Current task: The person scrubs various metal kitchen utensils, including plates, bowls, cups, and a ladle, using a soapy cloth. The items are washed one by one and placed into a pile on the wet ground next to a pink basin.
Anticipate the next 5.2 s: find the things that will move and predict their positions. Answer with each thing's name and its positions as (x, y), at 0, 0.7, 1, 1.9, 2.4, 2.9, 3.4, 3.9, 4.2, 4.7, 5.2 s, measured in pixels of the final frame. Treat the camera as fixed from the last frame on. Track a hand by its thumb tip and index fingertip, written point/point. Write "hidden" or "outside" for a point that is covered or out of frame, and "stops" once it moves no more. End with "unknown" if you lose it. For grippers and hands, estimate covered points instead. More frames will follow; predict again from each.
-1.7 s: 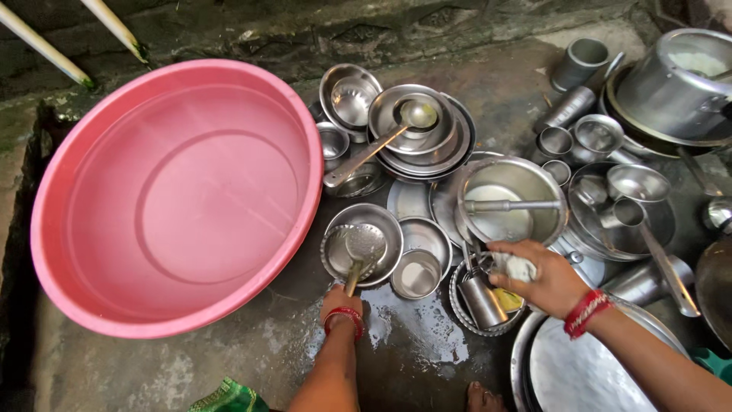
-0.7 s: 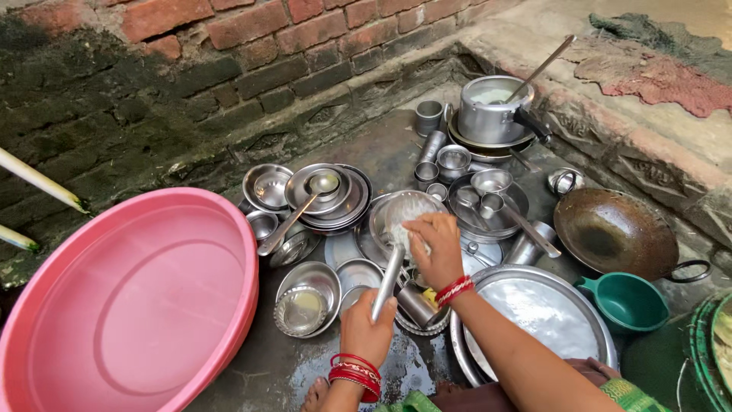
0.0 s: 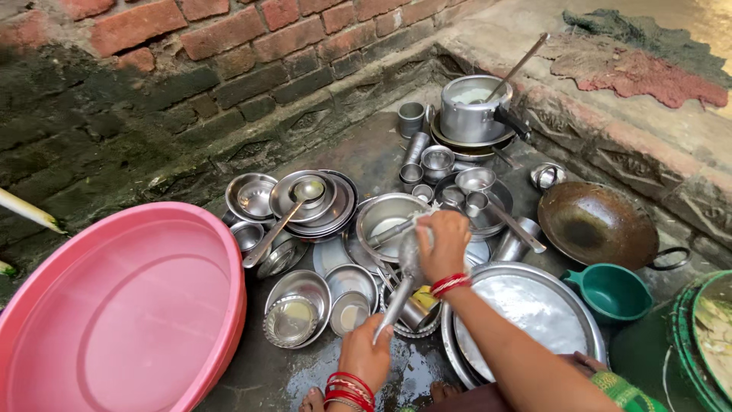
perforated steel skimmer ladle: (409, 275) (391, 263) (380, 254) (384, 298) (383, 296) (399, 287) (392, 231) (348, 267) (335, 274) (284, 276) (269, 286)
white soapy cloth: (428, 232) (438, 231) (424, 225) (402, 238) (427, 242) (428, 241) (379, 276) (386, 302) (407, 303) (410, 307) (418, 272)
left hand: (387, 326)/(385, 317) (368, 319)/(362, 305) (364, 306)/(351, 295) (375, 313)/(354, 317) (375, 315)/(357, 314) (378, 316)/(364, 304) (382, 317)/(368, 284) (334, 274)/(327, 277) (306, 277)/(299, 283) (291, 277)/(284, 273) (301, 282)/(298, 277)
right hand: (410, 238)/(413, 230) (428, 229)/(431, 225) (416, 223)/(417, 213) (402, 244)/(398, 236) (395, 244)/(392, 241) (421, 236)/(420, 229) (394, 244)/(384, 246) (367, 284)/(368, 285) (392, 292)/(392, 289) (397, 299)/(393, 291) (414, 272)/(410, 259)

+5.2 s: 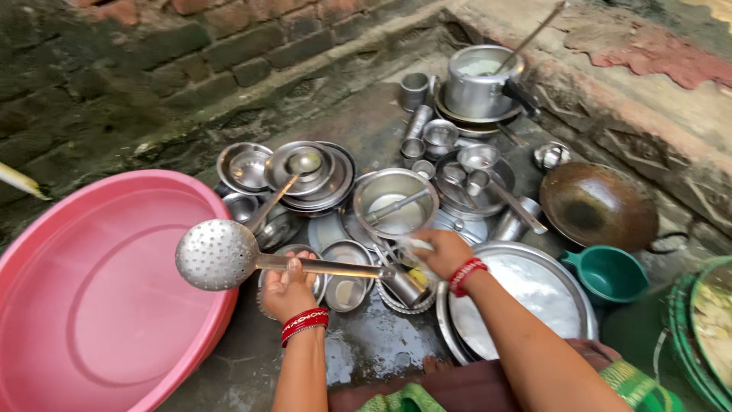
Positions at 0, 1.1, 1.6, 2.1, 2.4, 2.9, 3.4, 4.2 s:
perforated steel skimmer ladle: (261, 261) (486, 262) stops
white soapy cloth: (416, 252) (560, 324) outside (590, 356) (578, 322) (559, 268) (474, 227) (361, 271)
small fluted steel plate: (270, 300) (270, 300) (270, 300) (270, 300) (270, 300) (293, 287) (276, 250) (364, 256)
left hand: (294, 259)/(292, 253) (335, 279)/(342, 268) (340, 279)/(342, 272) (334, 285)/(335, 281) (309, 309)/(307, 305) (295, 304)/(285, 313) (283, 267)/(276, 266) (305, 259)/(349, 245)
right hand: (412, 251)/(409, 238) (555, 328)/(561, 316) (606, 407)/(640, 390) (555, 393)/(570, 363) (559, 361)/(570, 331) (541, 276)/(546, 250) (481, 221)/(469, 203) (370, 293)/(341, 273)

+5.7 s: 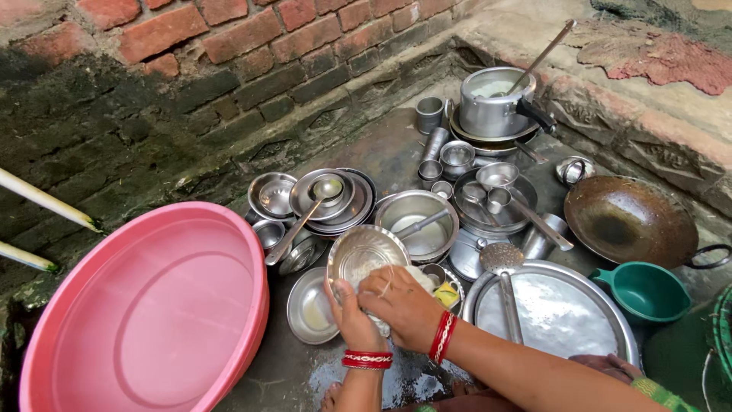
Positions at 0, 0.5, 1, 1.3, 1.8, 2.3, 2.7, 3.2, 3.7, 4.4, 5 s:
white soapy cloth: (395, 292) (388, 301) (400, 287) (397, 285) (435, 238) (388, 275) (409, 245) (386, 258) (488, 261) (463, 272) (421, 259)
small fluted steel plate: (366, 263) (368, 268) (364, 266) (365, 269) (393, 274) (387, 266) (395, 278) (379, 275) (461, 284) (562, 341) (562, 341)
small steel bowl: (371, 307) (371, 307) (371, 307) (371, 307) (371, 307) (371, 307) (371, 307) (371, 307) (371, 307) (370, 312) (390, 285)
left hand: (337, 281)/(343, 267) (336, 273)/(332, 261) (340, 270)/(351, 264) (338, 271)/(346, 265) (386, 291)/(374, 266) (406, 295)/(403, 277) (407, 307)/(410, 289) (360, 277)/(389, 262) (366, 284)/(373, 277) (381, 336)/(380, 329) (366, 274)/(373, 277)
right hand: (390, 320)/(363, 300) (401, 315)/(376, 301) (391, 309)/(379, 303) (394, 298)/(380, 292) (407, 253)/(407, 229) (392, 280)/(381, 265) (408, 251)/(413, 225) (388, 268)/(383, 251) (465, 261)/(456, 240) (442, 273)/(439, 263) (417, 235)/(408, 241)

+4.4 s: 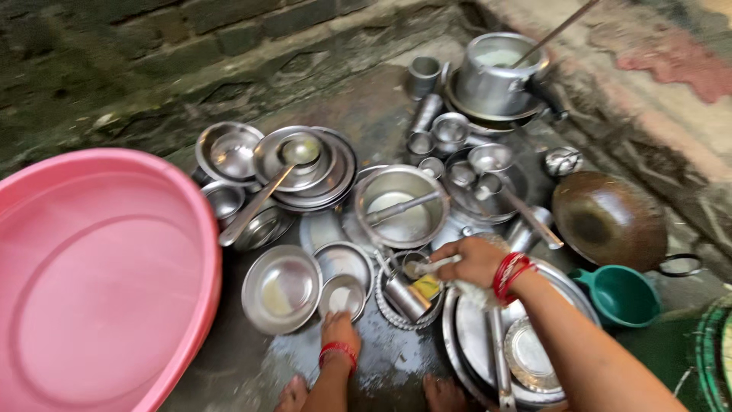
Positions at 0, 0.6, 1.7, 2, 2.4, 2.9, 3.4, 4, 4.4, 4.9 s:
white soapy cloth: (463, 278) (422, 262) (440, 301) (418, 316) (422, 308) (439, 301) (409, 296) hidden hidden hidden
small steel bowl: (341, 298) (392, 301) outside outside outside outside (477, 399) outside (585, 409) (559, 408)
left hand: (352, 327)/(351, 319) (348, 266)/(354, 269) (305, 297)/(353, 313) (375, 285)/(383, 298) (329, 305)/(348, 288) (347, 280)/(367, 280) (345, 292)/(375, 277) (397, 287)/(410, 272) (394, 296)/(411, 276) (397, 298)/(416, 280)
right hand: (441, 278)/(435, 263) (420, 233)/(407, 238) (450, 257)/(432, 265) (436, 271)/(414, 278) (447, 288)/(430, 270) (437, 248)/(416, 249) (429, 272)/(418, 250) (400, 321)/(397, 302) (411, 317)/(402, 296) (407, 345)/(411, 301)

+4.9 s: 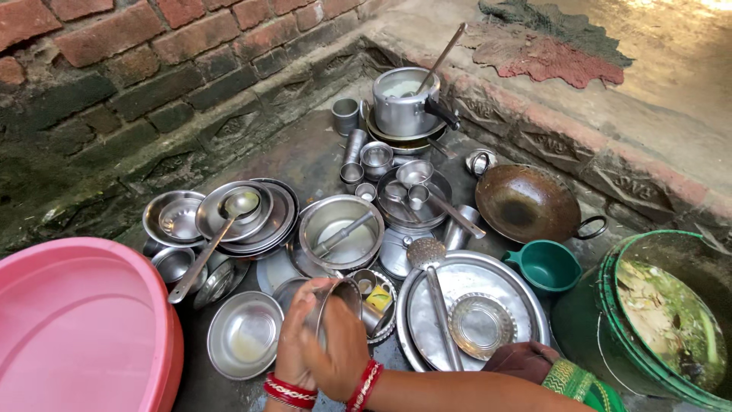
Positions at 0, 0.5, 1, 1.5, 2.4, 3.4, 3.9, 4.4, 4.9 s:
white soapy cloth: hidden hidden (346, 286) (327, 283) (284, 276) (346, 287) (348, 286) (327, 306) (372, 266)
small steel bowl: (335, 311) (321, 320) (337, 293) (476, 314) (467, 330) stops
wide steel bowl: (246, 334) (246, 334) (246, 334) (242, 322) (298, 312) (310, 328) (322, 325) (321, 328) (306, 288)
left hand: (306, 295)/(325, 279) (299, 293)/(321, 281) (312, 290)/(324, 279) (296, 364)/(287, 349) (264, 288)/(271, 284) (239, 325)/(282, 334) (246, 321)/(293, 338) (271, 313)/(302, 316) (237, 305)/(260, 299)
right hand: (301, 324)/(306, 291) (317, 365)/(308, 330) (341, 314)/(340, 296) (469, 331)/(477, 316) (289, 285)/(288, 274) (342, 256)/(330, 252) (351, 259)/(337, 248) (330, 282)/(326, 277) (380, 241)/(365, 234)

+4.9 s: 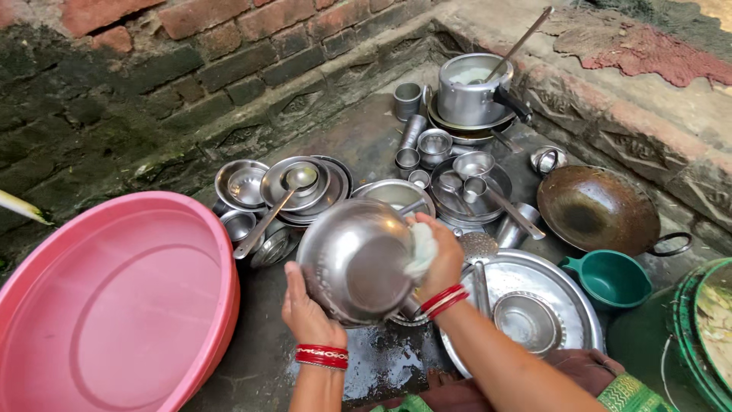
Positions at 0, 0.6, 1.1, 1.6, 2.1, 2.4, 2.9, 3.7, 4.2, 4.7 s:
white soapy cloth: (421, 250) (399, 268) (427, 238) (451, 232) (357, 252) (385, 259) (369, 279) (362, 273) (378, 260) (392, 235)
wide steel bowl: (358, 261) (358, 264) (390, 280) (377, 260) (379, 255) (364, 259) (359, 242) (371, 245) (358, 255) (371, 251)
left hand: (294, 268)/(314, 265) (306, 269)/(332, 263) (344, 270)/(352, 305) (344, 282)/(359, 274) (347, 263)/(335, 246) (313, 261)/(321, 244) (327, 274)/(334, 263) (323, 263)/(316, 251) (319, 269)/(325, 261) (327, 271)/(327, 258)
right hand: (432, 226)/(418, 217) (416, 237)/(406, 225) (425, 216)/(413, 212) (464, 204)/(449, 197) (340, 300)/(339, 263) (396, 300)/(362, 285) (399, 309)/(368, 286) (387, 298)/(356, 271) (386, 301)/(360, 291) (402, 277)/(379, 243)

